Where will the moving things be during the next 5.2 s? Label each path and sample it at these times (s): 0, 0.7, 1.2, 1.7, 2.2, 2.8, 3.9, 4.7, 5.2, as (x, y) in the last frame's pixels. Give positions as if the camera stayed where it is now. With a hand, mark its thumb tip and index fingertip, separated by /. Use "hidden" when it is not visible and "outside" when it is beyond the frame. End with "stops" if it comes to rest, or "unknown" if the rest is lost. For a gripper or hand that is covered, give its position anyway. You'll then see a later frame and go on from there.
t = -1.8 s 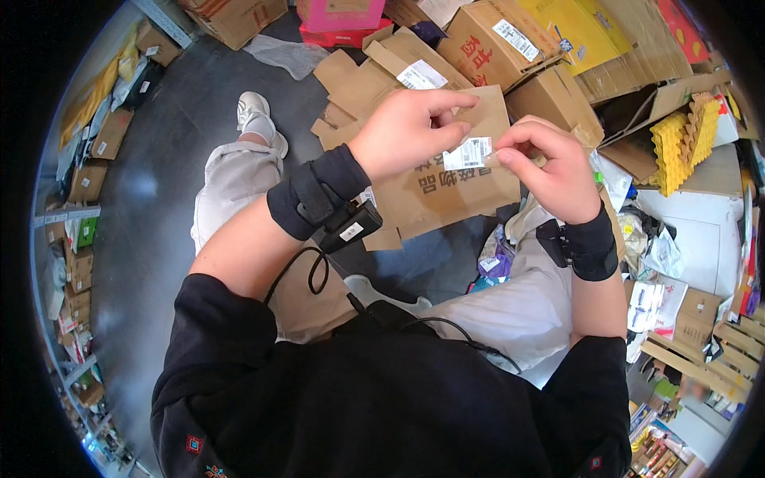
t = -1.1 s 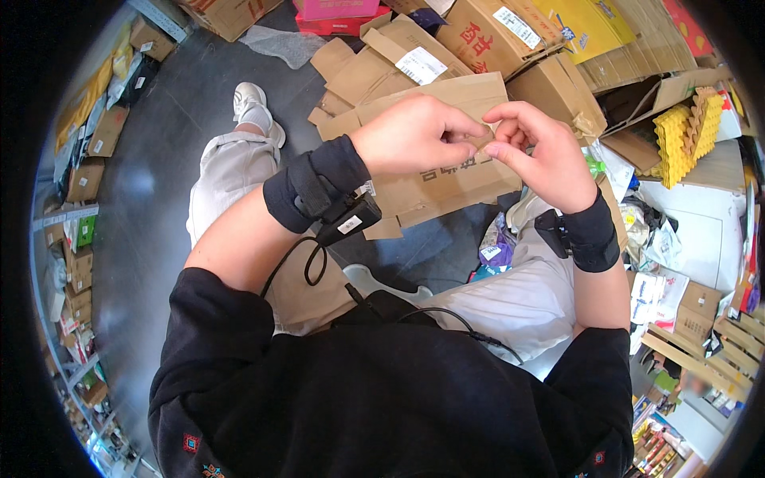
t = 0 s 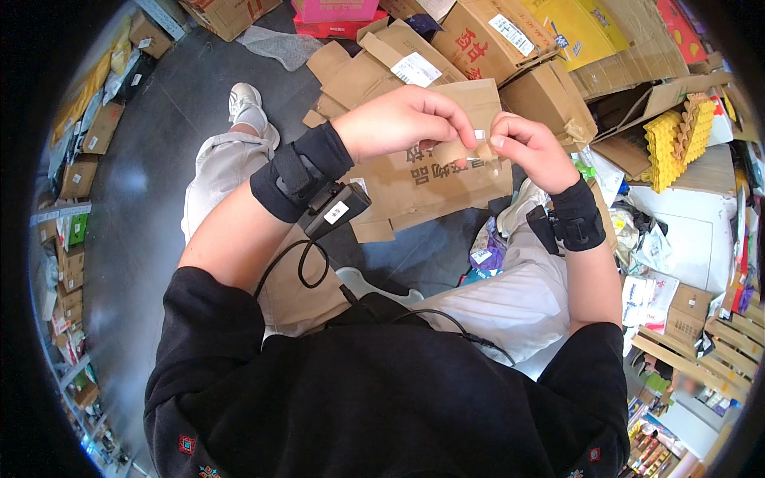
short strip of brown packing tape: (476, 152) (479, 150) (479, 157) (478, 156) (481, 135) (479, 131) (476, 143) (485, 131) (470, 124)
left hand: (451, 138)/(466, 144) (444, 142)/(454, 149) (450, 148)/(463, 155) (446, 146)/(458, 154) (485, 155)/(464, 121) (463, 130)/(464, 132) (458, 125)/(462, 136) (461, 131)/(478, 123) (451, 116)/(479, 113)
right hand: (491, 143)/(497, 150) (495, 143)/(492, 150) (486, 156)/(487, 156) (486, 149)/(486, 154) (487, 131)/(487, 138) (491, 133)/(496, 130) (486, 143)/(488, 141) (503, 133)/(490, 123) (494, 137)/(499, 99)

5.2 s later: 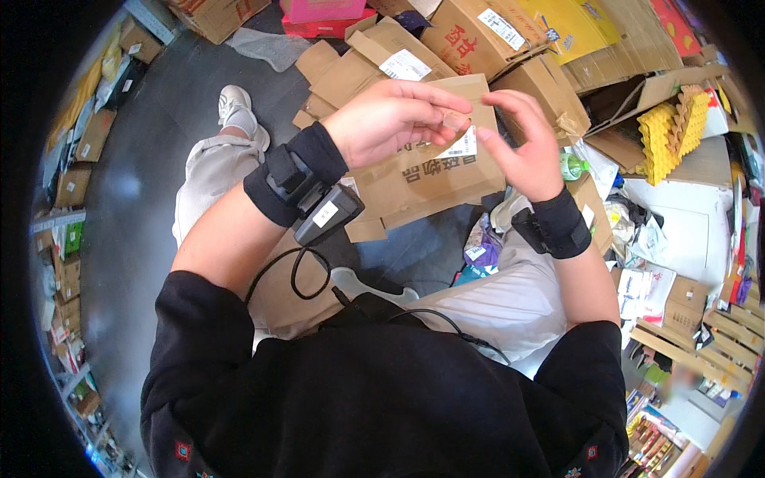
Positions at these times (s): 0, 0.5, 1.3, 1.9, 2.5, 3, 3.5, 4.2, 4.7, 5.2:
flattened brown cardboard box with black Chinese print: (423, 160) (423, 160) (423, 160) (423, 160) (423, 160) (423, 160) (410, 155) (473, 156) (433, 128) (419, 82)
short strip of brown packing tape: (459, 121) (470, 154) (561, 136) (557, 140) (546, 136) hidden hidden hidden hidden hidden
left hand: (440, 113)/(469, 109) (446, 115)/(470, 108) (423, 108)/(438, 106) (426, 113)/(440, 112) (416, 101)/(430, 102) (343, 20)/(353, 21) (316, 22)/(323, 24) (446, 98)/(476, 10) (390, 84)/(388, 60) (297, 31)/(301, 17)
right hand: (485, 133)/(489, 94) (475, 129)/(474, 109) (569, 122)/(567, 133) (559, 124)/(568, 136) (557, 122)/(559, 133) (528, 114)/(542, 106) (483, 146)/(490, 138) (505, 149)/(510, 113) (554, 105)/(575, 69) (530, 111)/(521, 97)

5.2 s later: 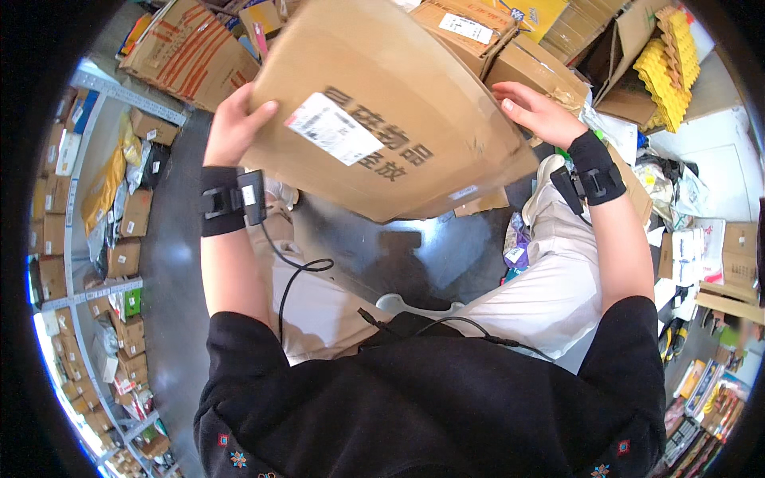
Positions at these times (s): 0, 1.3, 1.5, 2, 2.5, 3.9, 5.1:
flattened brown cardboard box with black Chinese print: (385, 114) (400, 116) (426, 137) (405, 113) (361, 61) (437, 165) (458, 182)
left hand: (276, 103)/(276, 88) (311, 97)/(338, 107) (306, 96)/(360, 97) (339, 140)/(361, 116) (302, 172)/(317, 138) (389, 153)/(387, 136) (391, 155)/(385, 126)
right hand: (503, 102)/(498, 90) (500, 178)/(501, 157) (475, 204)/(458, 186) (439, 228)/(420, 190) (512, 96)/(523, 71) (477, 118)/(461, 63) (433, 151)/(437, 137)

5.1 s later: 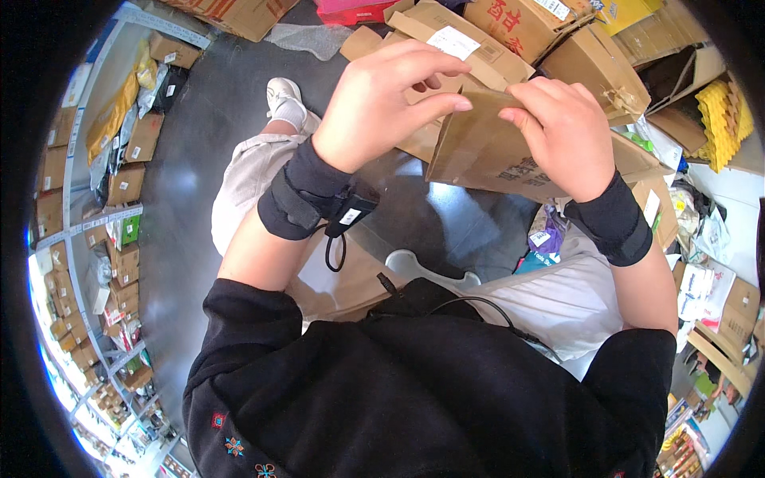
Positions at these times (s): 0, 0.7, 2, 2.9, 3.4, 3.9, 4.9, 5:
flattened brown cardboard box with black Chinese print: (524, 153) (507, 153) (509, 155) (492, 159) stops
left hand: (462, 103)/(463, 68) (461, 94)/(463, 81) (477, 98)/(482, 106) (474, 112)/(482, 116) (473, 107)/(480, 116) (475, 100)/(480, 108) stops
right hand: (508, 112)/(515, 98) (496, 106)/(503, 93) (500, 100)/(509, 95) (492, 103)/(500, 103) (497, 106)/(500, 102) stops

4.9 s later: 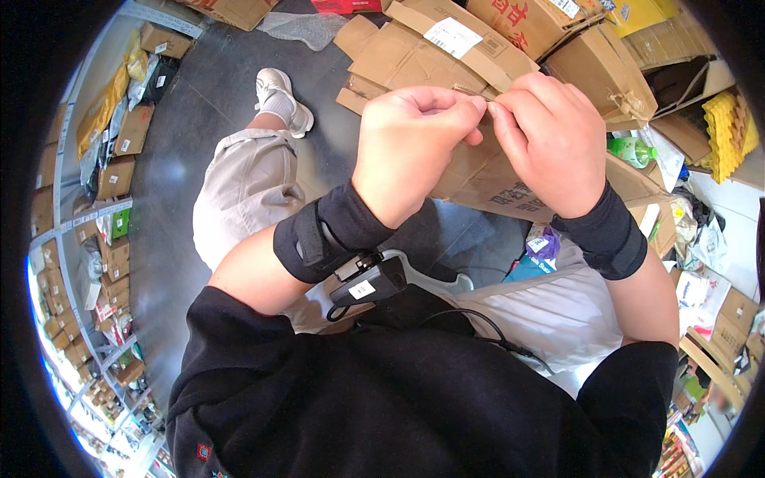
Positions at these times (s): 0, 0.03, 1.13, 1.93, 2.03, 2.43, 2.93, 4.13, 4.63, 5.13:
flattened brown cardboard box with black Chinese print: (495, 173) (495, 173) (495, 171) (500, 168) (504, 165) (505, 173) (536, 149) (538, 130) (539, 124) (536, 119)
long strip of brown packing tape: hidden hidden (484, 105) (483, 100) (486, 98) (495, 102) (505, 69) (511, 88) (500, 89) (406, 94)
left hand: (484, 100)/(480, 109) (482, 102)/(480, 109) (470, 110)/(467, 111) (473, 98)/(469, 100) (478, 98)/(474, 100) (486, 97)/(482, 109) (470, 101)/(462, 110) (473, 47)/(457, 40) (484, 115)/(461, 114) (345, 121)/(333, 124)
right hand: (503, 109)/(510, 108) (503, 109)/(510, 108) (498, 107)/(510, 105) (497, 102)/(512, 94) (501, 102)/(517, 95) (503, 108)/(521, 104) (555, 66)/(572, 68) (627, 62)/(642, 70) (638, 64)/(652, 69) (686, 76)/(689, 81)

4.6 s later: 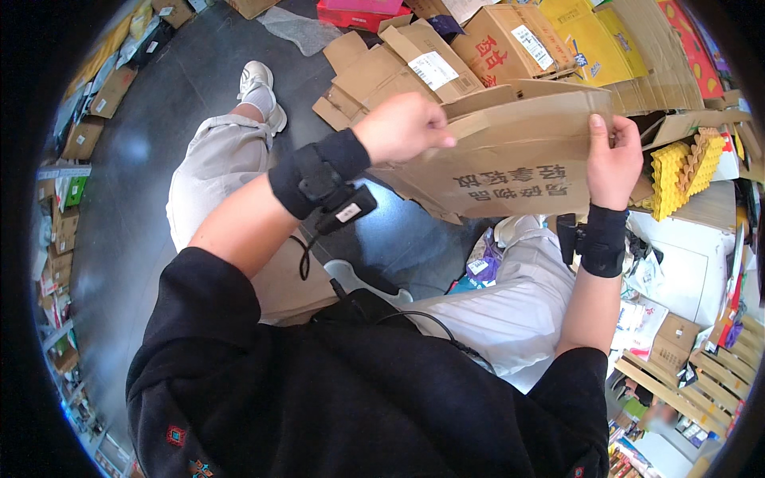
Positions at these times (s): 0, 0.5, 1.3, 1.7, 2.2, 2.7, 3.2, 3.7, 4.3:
flattened brown cardboard box with black Chinese print: (500, 155) (496, 153) (524, 135) (518, 133) (423, 170) (421, 185) stops
long strip of brown packing tape: (472, 123) (388, 113) (275, 98) (264, 54) (383, 31) (486, 117) (485, 113) (446, 128) (462, 114)
left hand: (455, 142)/(434, 139) (329, 127)/(317, 127) (232, 114)/(223, 116) (272, 32)/(273, 28) (375, 34)/(389, 18) (461, 144)/(476, 122) (479, 159)/(483, 135) (456, 101)/(470, 88) (471, 139)/(495, 136)
right hand: (592, 116)/(604, 120) (636, 128)/(637, 132) (660, 153)/(655, 154) (650, 140)/(644, 141) (521, 92)/(533, 86) (513, 101)/(491, 83) (478, 147)/(486, 100) (458, 173)/(453, 132) (497, 122)/(493, 89)

